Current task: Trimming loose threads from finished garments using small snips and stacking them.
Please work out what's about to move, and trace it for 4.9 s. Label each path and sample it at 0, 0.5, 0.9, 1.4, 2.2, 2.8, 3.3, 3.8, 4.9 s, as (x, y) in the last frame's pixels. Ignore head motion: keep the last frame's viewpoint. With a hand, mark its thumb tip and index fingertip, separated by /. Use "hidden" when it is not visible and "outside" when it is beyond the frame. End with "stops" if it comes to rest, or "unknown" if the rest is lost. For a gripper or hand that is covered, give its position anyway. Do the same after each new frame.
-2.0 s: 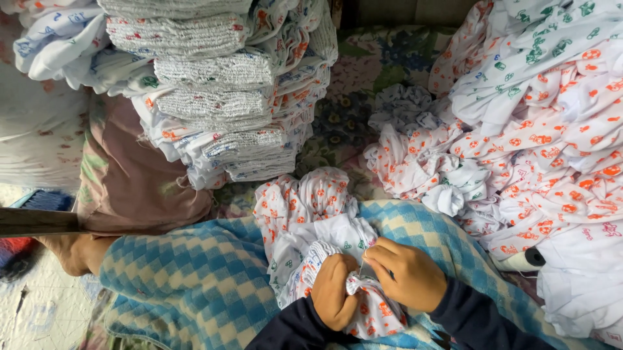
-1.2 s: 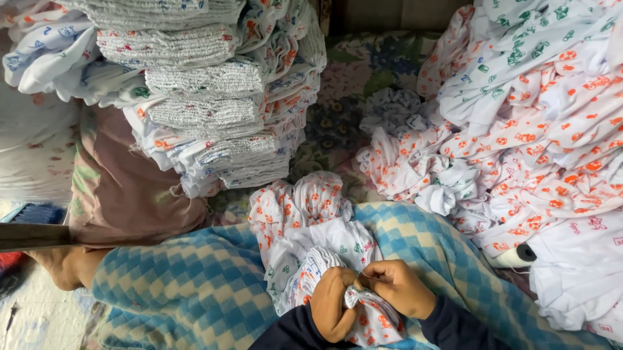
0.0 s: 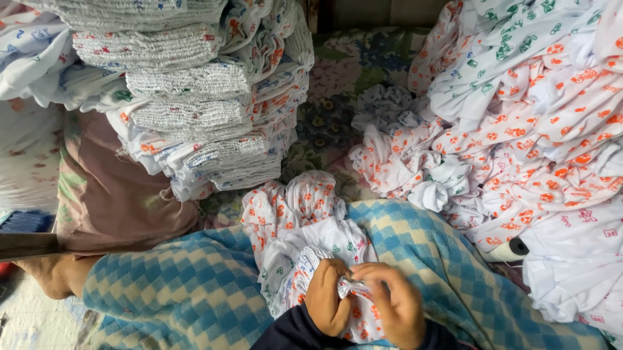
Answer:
bundle of printed white baby pants: (310, 259) (314, 262) (326, 263) (319, 263) (313, 260) stops
pink and blue thread snips: hidden (456, 344) (456, 344) (458, 337) (380, 318) (367, 307) (403, 304) (455, 299) (475, 304)
white thread with needle: (350, 278) (387, 286) (414, 292) (412, 277) (407, 280) (408, 278) (412, 273) (416, 266) (415, 290)
left hand: (348, 295)/(350, 273) (353, 317)/(360, 294) (345, 325)/(347, 320) (352, 298)/(349, 301) (351, 291)/(352, 293) (355, 286)/(360, 285) unknown

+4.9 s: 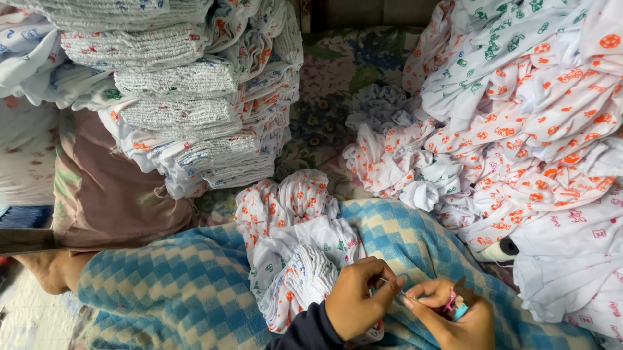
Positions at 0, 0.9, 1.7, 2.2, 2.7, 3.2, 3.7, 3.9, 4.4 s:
bundle of printed white baby pants: (302, 255) (305, 265) (300, 265) (311, 240) (321, 257) (296, 231) (314, 276) (313, 280) (311, 272)
pink and blue thread snips: (455, 303) (416, 318) hidden hidden hidden hidden hidden hidden hidden
left hand: (399, 282)/(391, 292) (322, 318)/(338, 284) (262, 289)/(265, 254) (335, 305)/(342, 263) (271, 199)/(269, 167) (255, 274)/(282, 249) outside/(306, 345) (290, 301)/(306, 277) (291, 276)/(303, 249)
right hand: (411, 310)/(431, 315) (404, 333)/(406, 300) (351, 271)/(347, 247) (329, 245)/(331, 218) (334, 242)/(302, 180) (339, 281)/(306, 250) unknown

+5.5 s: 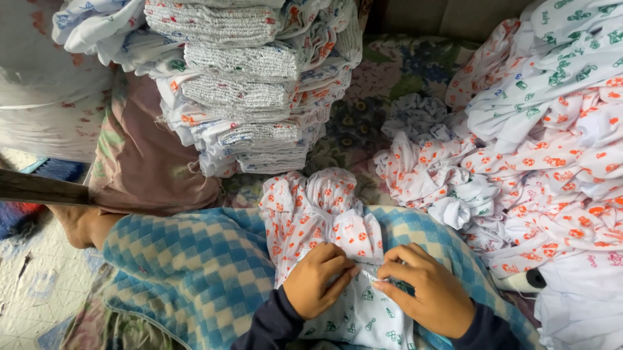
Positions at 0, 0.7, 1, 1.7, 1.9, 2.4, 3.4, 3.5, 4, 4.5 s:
left hand: (353, 272)/(352, 269) (347, 277)/(344, 266) (331, 272)/(330, 265) (358, 299)/(378, 272) (354, 320)/(374, 294) (352, 318)/(368, 286) (360, 301)/(376, 268) (359, 300)/(376, 267) (355, 313)/(373, 279) (354, 314)/(370, 280)
right hand: (380, 286)/(381, 280) (388, 281)/(385, 255) (394, 276)/(397, 252) (380, 301)/(384, 269) (393, 294)/(392, 276) (380, 280)/(388, 271) (378, 302)/(372, 289) (376, 303)/(372, 290) (381, 293)/(378, 289) (386, 281)/(390, 272)

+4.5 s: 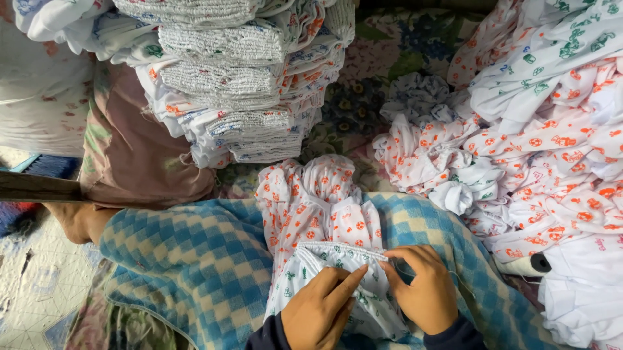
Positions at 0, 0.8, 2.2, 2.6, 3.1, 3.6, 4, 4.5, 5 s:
left hand: (349, 304)/(366, 269) (354, 294)/(371, 259) (339, 304)/(356, 266) (343, 301)/(361, 263) (345, 299)/(364, 262) (349, 292)/(367, 258) (347, 290)/(366, 251) (336, 300)/(361, 264) (334, 295)/(357, 256)
right hand: (383, 268)/(387, 258) (372, 293)/(375, 261) (373, 263)/(377, 247) (373, 261)/(382, 236) (368, 286)/(381, 241) (371, 280)/(375, 252) (388, 269)/(372, 250) (379, 259)/(379, 249) (372, 265)/(376, 253)

